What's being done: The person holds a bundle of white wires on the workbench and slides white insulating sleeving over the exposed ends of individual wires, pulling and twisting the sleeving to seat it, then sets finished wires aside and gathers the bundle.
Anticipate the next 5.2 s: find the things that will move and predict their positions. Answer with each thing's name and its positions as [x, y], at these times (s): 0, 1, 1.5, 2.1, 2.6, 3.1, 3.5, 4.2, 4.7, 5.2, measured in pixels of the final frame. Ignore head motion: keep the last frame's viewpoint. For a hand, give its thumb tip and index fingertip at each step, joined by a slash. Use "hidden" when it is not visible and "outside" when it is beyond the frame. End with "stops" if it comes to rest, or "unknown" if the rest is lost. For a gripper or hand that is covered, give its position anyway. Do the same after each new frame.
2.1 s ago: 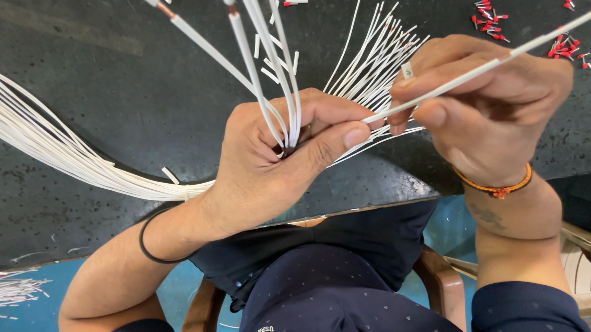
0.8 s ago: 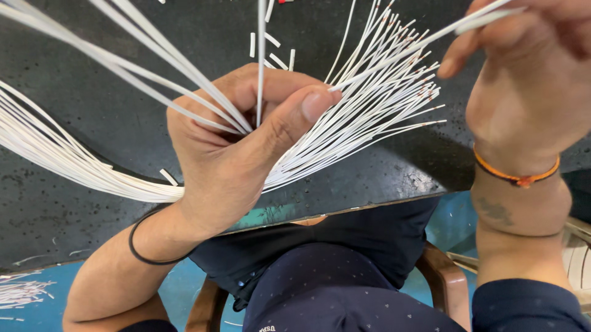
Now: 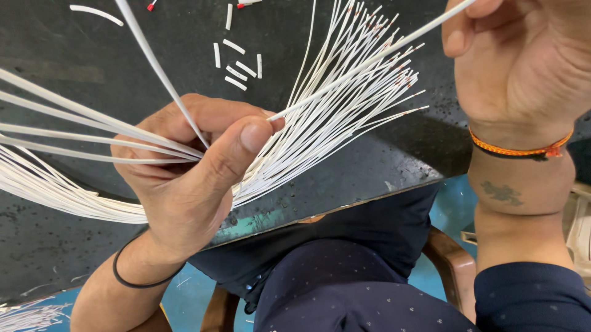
bundle of white wires: [175, 149] [172, 149] [172, 148] [209, 135] [238, 133] [240, 131] [193, 109] [187, 113] [325, 138] [191, 123]
single white wire: [369, 61] [371, 64] [381, 68] [431, 67] [436, 88] [420, 80] [403, 83] hidden hidden hidden
single white wire: hidden hidden hidden hidden hidden hidden hidden hidden [414, 85] [240, 61]
short white sleeve: hidden hidden [509, 10] [391, 85] [391, 103] [339, 113] hidden hidden hidden hidden
left hand: [255, 127]/[257, 121] [246, 128]/[249, 122] [254, 124]/[255, 125] [287, 132]/[292, 133] [305, 135]/[312, 135] [307, 130]/[316, 126] [197, 91]/[271, 94] [177, 122]/[285, 129] [330, 161]/[355, 163] [224, 93]/[261, 91]
right hand: [513, 19]/[502, 7] [503, 31]/[493, 19] [499, 39]/[491, 25] [429, 74]/[428, 52] [417, 107]/[409, 74] [458, 102]/[430, 69] [476, 40]/[448, 50] [415, 18]/[409, 31] [401, 126]/[392, 86] [311, 83]/[318, 69]

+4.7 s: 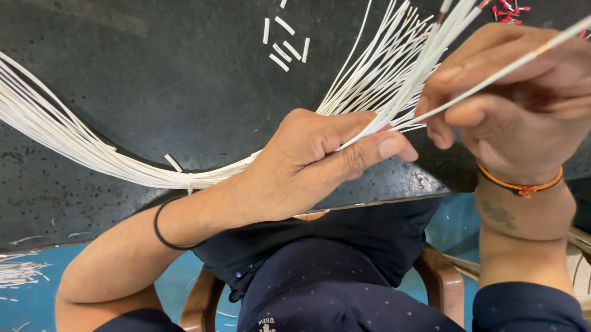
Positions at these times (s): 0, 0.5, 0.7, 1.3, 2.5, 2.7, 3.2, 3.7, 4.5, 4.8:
bundle of white wires: [374, 124] [258, 80] [258, 84] [258, 92] [259, 89] [258, 91] [245, 98] stops
single white wire: [485, 83] [328, 24] [329, 31] [345, 37] [371, 38] [389, 41] [433, 97] [433, 101] [433, 103] [414, 98]
short white sleeve: hidden hidden hidden hidden [451, 100] [458, 98] [553, 32] [518, 65] [529, 101] [486, 91]
left hand: [379, 147]/[397, 155] [304, 54]/[335, 61] [302, 61]/[327, 55] [307, 71]/[340, 68] [319, 75]/[338, 80] [321, 83]/[337, 90] [321, 104]/[321, 121] [321, 108]/[323, 115] [319, 104]/[321, 110] [326, 105]/[323, 108]
right hand: [465, 120]/[456, 82] [368, 69]/[379, 56] [328, 57]/[339, 51] [347, 59]/[356, 45] [435, 110]/[484, 61] [441, 109]/[476, 81] [501, 86]/[530, 58] [519, 102]/[538, 74] [526, 106]/[538, 86] [474, 101]/[495, 79]

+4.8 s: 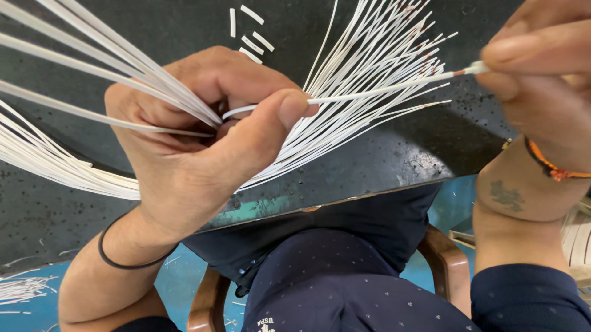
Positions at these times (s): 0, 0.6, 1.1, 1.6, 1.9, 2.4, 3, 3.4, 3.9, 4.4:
bundle of white wires: [196, 111] [226, 104] [230, 99] [237, 102] [242, 102] [254, 102] [172, 69] [242, 79] [358, 125] [273, 101]
single white wire: [388, 89] [379, 84] [408, 62] [414, 69] [450, 58] [454, 76] [408, 56] hidden hidden hidden
short white sleeve: [478, 67] [490, 48] [504, 24] [473, 47] [395, 75] [381, 90] hidden hidden hidden hidden
left hand: [291, 105]/[288, 109] [323, 96]/[327, 99] [315, 94]/[326, 103] [320, 102]/[333, 99] [323, 100]/[334, 97] [321, 96]/[341, 109] [188, 30]/[286, 65] [247, 90]/[341, 123] [363, 145]/[384, 162] [320, 101]/[352, 102]
right hand: [465, 79]/[487, 53] [437, 87]/[448, 65] [458, 58]/[471, 31] [465, 59]/[469, 34] [413, 98]/[427, 41] [458, 100]/[453, 75] [511, 12]/[463, 24] [411, 25]/[411, 24] [385, 125]/[385, 84] [407, 66]/[407, 57]

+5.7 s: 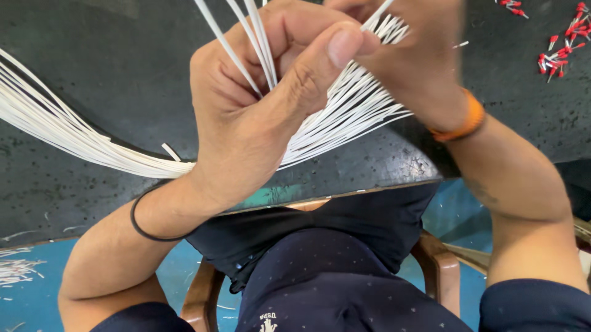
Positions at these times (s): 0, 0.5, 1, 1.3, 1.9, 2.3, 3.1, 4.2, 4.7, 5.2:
bundle of white wires: [262, 69] [250, 62] [243, 64] [227, 55] [215, 46] [211, 45] [214, 46] [217, 50] [221, 41] [238, 53]
single white wire: [379, 13] [385, 7] [414, 18] [443, 17] [448, 14] [430, 6] [440, 11] [450, 20] [433, 27] [442, 28]
short white sleeve: hidden [431, 30] [460, 19] [490, 16] [549, 11] [582, 8] [577, 6] outside [572, 20] [551, 28]
left hand: [334, 52]/[349, 63] [329, 43]/[337, 59] [329, 51]/[330, 65] [308, 48]/[305, 75] [286, 48]/[284, 70] [280, 42]/[278, 67] [285, 49]/[283, 69] [289, 52]/[284, 76] [295, 46]/[296, 69] [318, 48]/[312, 75]
right hand: [334, 33]/[339, 25] [433, 42]/[453, 10] [474, 33]/[492, 14] [508, 17]/[514, 8] [535, 19]/[540, 9] [534, 23]/[538, 13] [529, 27]/[532, 16] [533, 34]/[536, 21] unknown

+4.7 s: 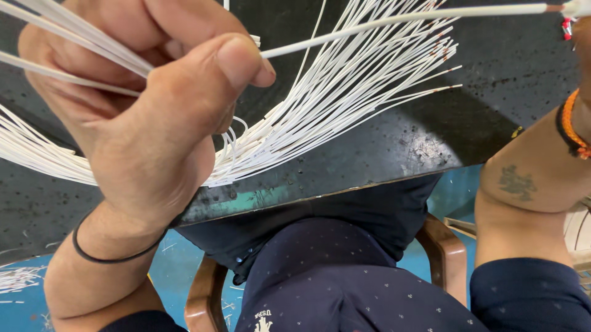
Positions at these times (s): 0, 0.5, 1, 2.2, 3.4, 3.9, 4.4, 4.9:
bundle of white wires: [125, 63] [156, 72] [207, 80] [208, 38] [251, 87] [195, 71] [186, 75] [154, 60]
single white wire: [406, 18] [417, 19] [410, 27] [423, 21] hidden hidden hidden hidden
single white wire: hidden hidden hidden hidden [449, 33] [404, 19] [358, 5] outside
left hand: [228, 57]/[238, 82] [260, 55]/[260, 87] [309, 64]/[312, 88] [260, 28]/[335, 74] [321, 78]/[347, 82] [245, 51]/[265, 84] [271, 63]/[298, 58] [259, 17]/[275, 24]

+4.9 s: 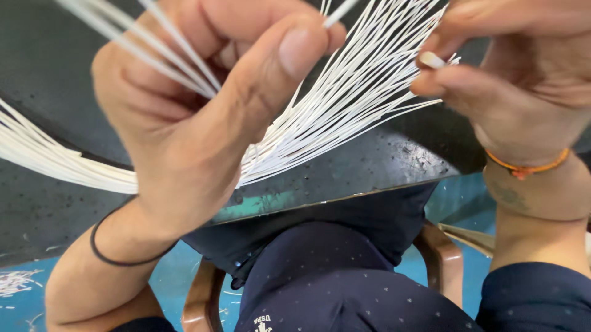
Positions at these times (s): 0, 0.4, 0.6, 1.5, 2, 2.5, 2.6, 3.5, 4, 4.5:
bundle of white wires: [189, 72] [197, 78] [195, 81] [198, 94] [195, 88] [192, 86] [191, 84] [228, 87] [292, 92] [235, 47]
single white wire: [342, 11] [349, 21] [358, 27] [465, 56] [459, 42] [449, 45] [435, 42] [434, 74] [495, 121] [447, 121]
short white sleeve: [431, 60] [453, 86] [467, 75] [533, 45] [572, 28] [569, 48] [535, 48] [539, 47] [417, 115] hidden
left hand: [295, 35]/[306, 40] [298, 43]/[297, 57] [293, 55]/[288, 57] [295, 90]/[280, 89] [294, 83]/[278, 79] [297, 75]/[276, 78] [299, 69]/[274, 75] [352, 93]/[347, 92] [370, 110]/[374, 116] [279, 69]/[345, 88]
right hand: [429, 81]/[452, 42] [440, 96]/[479, 47] [451, 88]/[485, 52] [521, 54]/[551, 33] [521, 64]/[549, 39] [521, 80]/[545, 53] [513, 88]/[534, 60] [532, 73]/[542, 33] [459, 143]/[462, 107] [535, 106]/[512, 102]

